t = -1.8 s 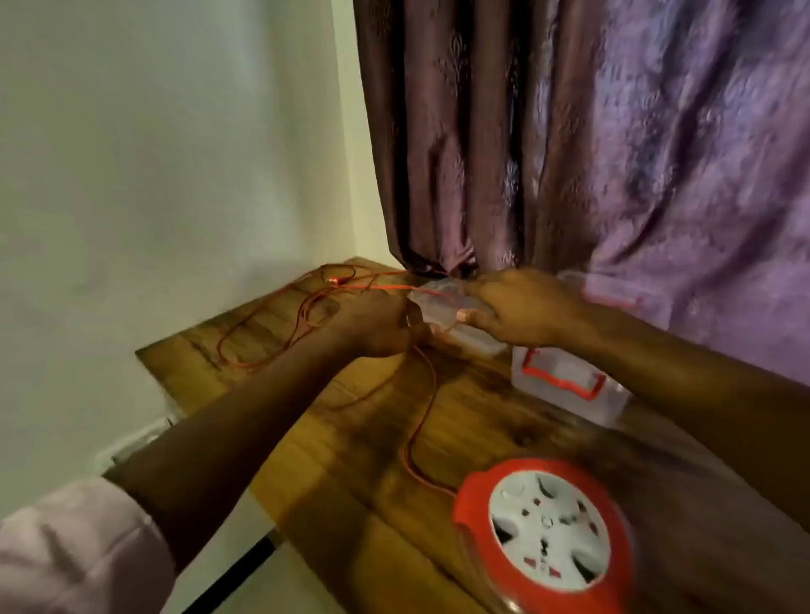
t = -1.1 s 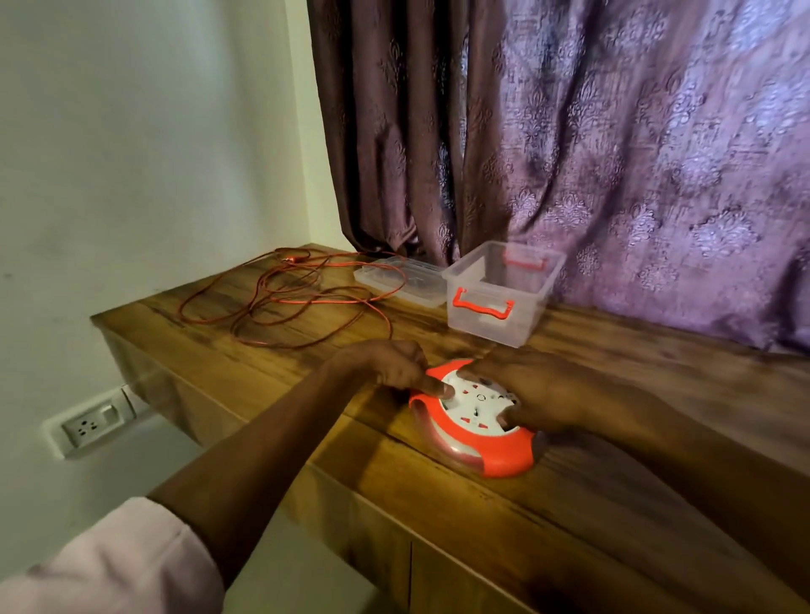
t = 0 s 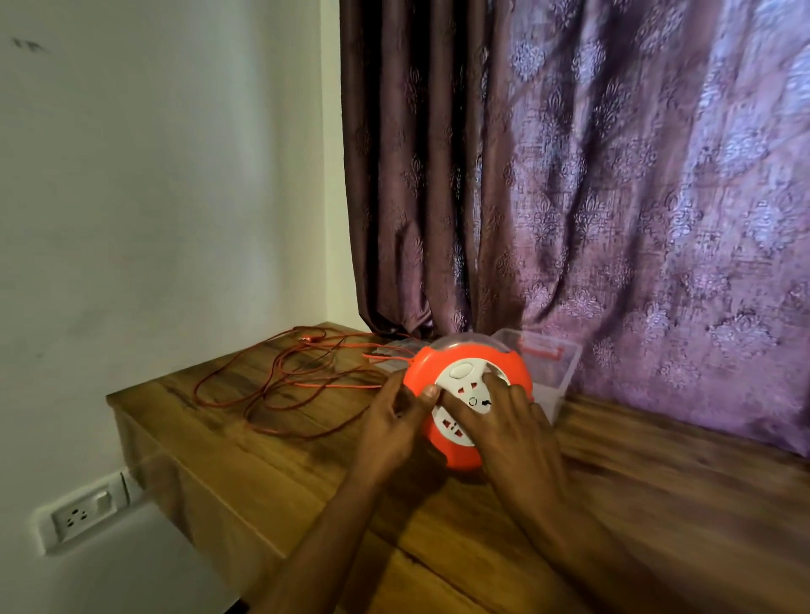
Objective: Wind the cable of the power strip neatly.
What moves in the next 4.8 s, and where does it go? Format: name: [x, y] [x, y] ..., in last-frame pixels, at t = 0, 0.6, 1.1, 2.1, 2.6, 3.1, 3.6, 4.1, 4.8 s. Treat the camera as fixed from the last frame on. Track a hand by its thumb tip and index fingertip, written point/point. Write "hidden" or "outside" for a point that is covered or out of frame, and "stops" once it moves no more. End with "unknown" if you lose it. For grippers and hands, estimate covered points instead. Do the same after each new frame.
orange and white extension cord reel: [467, 401] [458, 390] [447, 388] [443, 384] [440, 388] [435, 382] [435, 384] [447, 392] [434, 388]
left hand: [435, 387]/[430, 369] [434, 388]/[425, 375] [422, 390]/[415, 376] [414, 392]/[410, 378] [411, 395]/[408, 384] [405, 396]/[406, 387] [410, 393]/[407, 382] [422, 395]/[419, 380] [405, 392]/[404, 378]
right hand: [481, 465]/[450, 403] [453, 385]/[476, 364] [452, 398]/[474, 368] [436, 390]/[464, 378] [441, 413]/[433, 361] [420, 404]/[455, 368] [432, 412]/[431, 356] [428, 398]/[459, 359] [435, 407]/[428, 363]

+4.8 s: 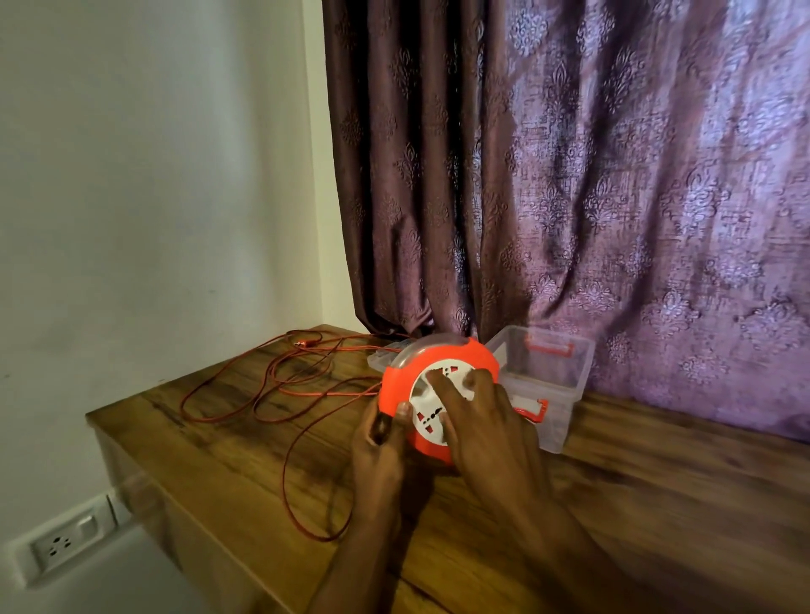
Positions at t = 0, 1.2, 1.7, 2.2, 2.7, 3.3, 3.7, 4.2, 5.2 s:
orange and white extension cord reel: [439, 398] [449, 381] [440, 381] [442, 381] [433, 380] [440, 381] [437, 378] [435, 378] [426, 378]
left hand: [407, 403]/[405, 387] [431, 408]/[428, 388] [422, 404]/[417, 387] [423, 407]/[415, 383] [416, 405]/[410, 383] [423, 411]/[421, 388] [418, 405]/[412, 386] [419, 406]/[414, 389] [411, 404]/[408, 385]
right hand: [441, 419]/[432, 370] [456, 374]/[471, 368] [451, 405]/[432, 351] [442, 404]/[451, 340] [453, 395]/[457, 351] [440, 406]/[432, 346] [444, 404]/[461, 355] [449, 413]/[425, 353] [439, 405]/[447, 350]

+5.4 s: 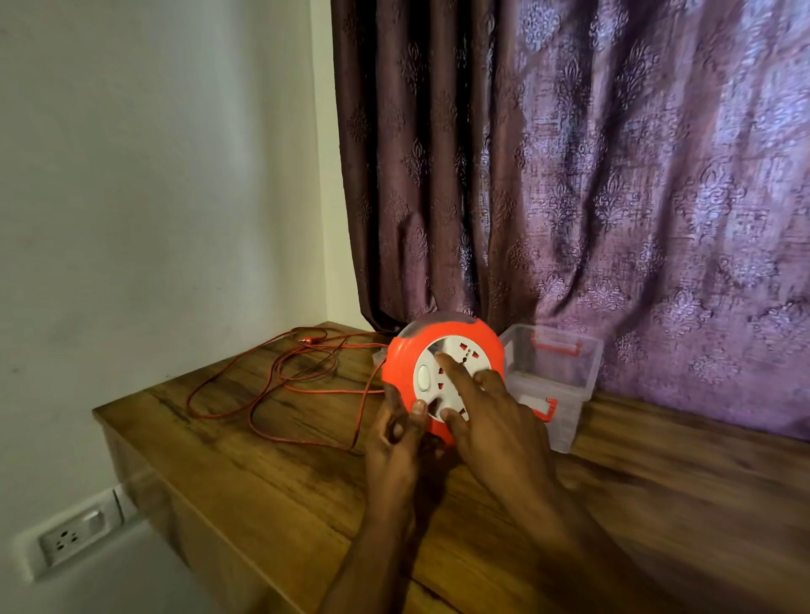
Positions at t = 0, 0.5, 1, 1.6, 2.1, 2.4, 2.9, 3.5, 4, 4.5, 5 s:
orange and white extension cord reel: [444, 376] [448, 376] [442, 375] [440, 361] [433, 363] [438, 365] [433, 363] [435, 363] [429, 360] [435, 363] [435, 363]
left hand: [429, 404]/[426, 384] [428, 404]/[424, 382] [423, 406]/[420, 385] [421, 381]/[417, 369] [413, 391]/[408, 370] [416, 394]/[412, 371] [412, 384]/[401, 367] [414, 393]/[409, 371] [409, 390]/[409, 377] [415, 395]/[412, 372] [414, 386]/[407, 370]
right hand: [441, 404]/[442, 342] [450, 384]/[472, 367] [451, 409]/[431, 347] [440, 377]/[465, 336] [450, 394]/[423, 341] [438, 387]/[431, 335] [437, 383]/[450, 333] [446, 394]/[423, 338] [423, 390]/[453, 330] [448, 394]/[420, 342] [436, 375]/[450, 324]

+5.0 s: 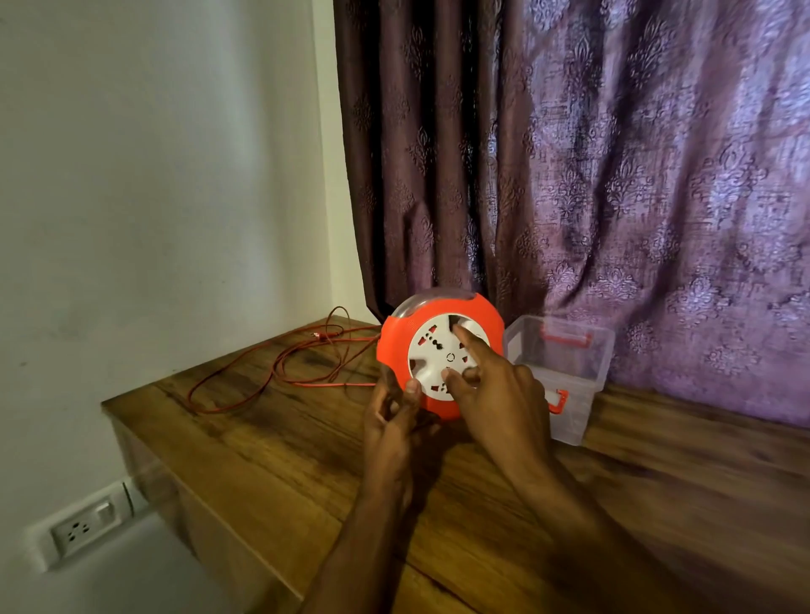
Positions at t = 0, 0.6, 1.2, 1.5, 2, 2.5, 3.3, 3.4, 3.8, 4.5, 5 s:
left hand: [420, 377]/[413, 361] [418, 382]/[416, 360] [427, 385]/[424, 363] [429, 378]/[420, 362] [420, 385]/[421, 367] [426, 386]/[423, 365] [420, 385]/[414, 367] [421, 385]/[415, 368] stops
right hand: [442, 366]/[457, 314] [448, 386]/[424, 335] [439, 379]/[447, 324] [446, 356]/[473, 342] [451, 391]/[432, 327] [443, 383]/[450, 319] [450, 399]/[423, 340] [452, 396]/[425, 337] [439, 383]/[447, 326] [441, 394]/[425, 340] [446, 373]/[459, 324]

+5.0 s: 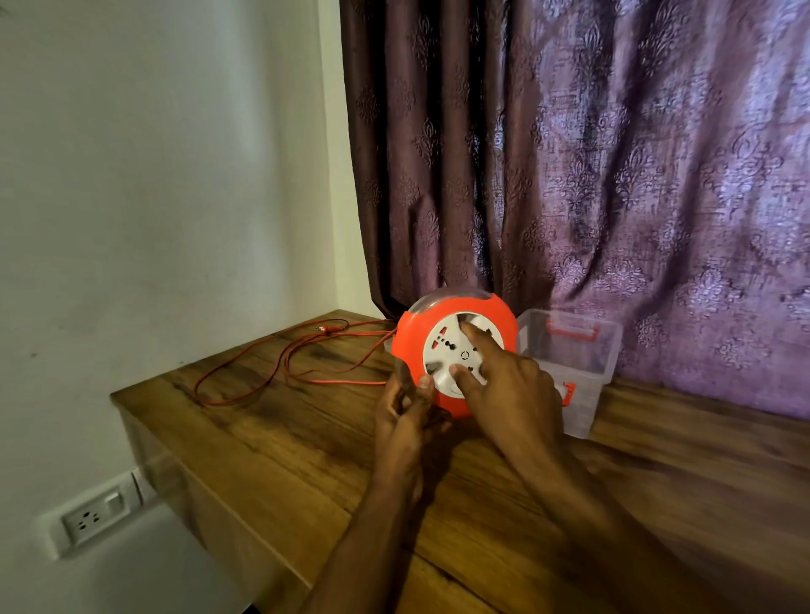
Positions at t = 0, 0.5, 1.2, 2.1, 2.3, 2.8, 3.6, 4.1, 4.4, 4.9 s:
left hand: [432, 379]/[428, 359] [427, 376]/[421, 355] [436, 375]/[428, 356] [429, 372]/[420, 358] [432, 379]/[424, 359] [429, 373]/[413, 355] [417, 378]/[411, 356] [424, 377]/[421, 361] stops
right hand: [453, 364]/[465, 316] [453, 386]/[428, 331] [454, 360]/[468, 315] [453, 385]/[429, 332] [452, 373]/[448, 319] [459, 358]/[463, 314] [444, 394]/[418, 349] [456, 390]/[430, 338] [443, 374]/[452, 319] [456, 367]/[463, 316]

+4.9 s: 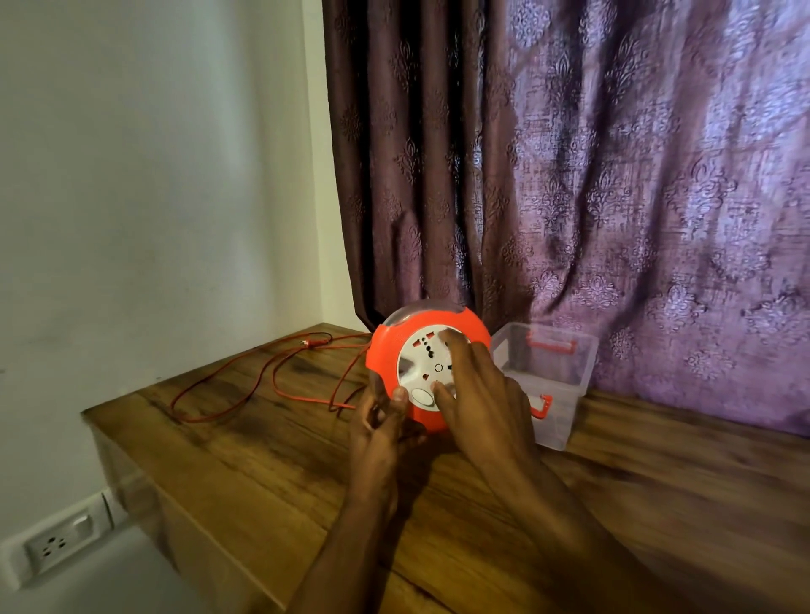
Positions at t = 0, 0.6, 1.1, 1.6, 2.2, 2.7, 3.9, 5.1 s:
left hand: [405, 389]/[402, 370] [410, 394]/[407, 372] [405, 390]/[396, 370] [404, 392]/[401, 375] [412, 388]/[406, 373] [406, 394]/[401, 374] [418, 397]/[417, 380] [418, 388]/[413, 375]
right hand: [434, 381]/[441, 331] [431, 390]/[425, 335] [440, 375]/[452, 331] [437, 399]/[412, 343] [432, 375]/[449, 330] [434, 390]/[416, 342] [439, 370]/[455, 336] [426, 376]/[440, 331]

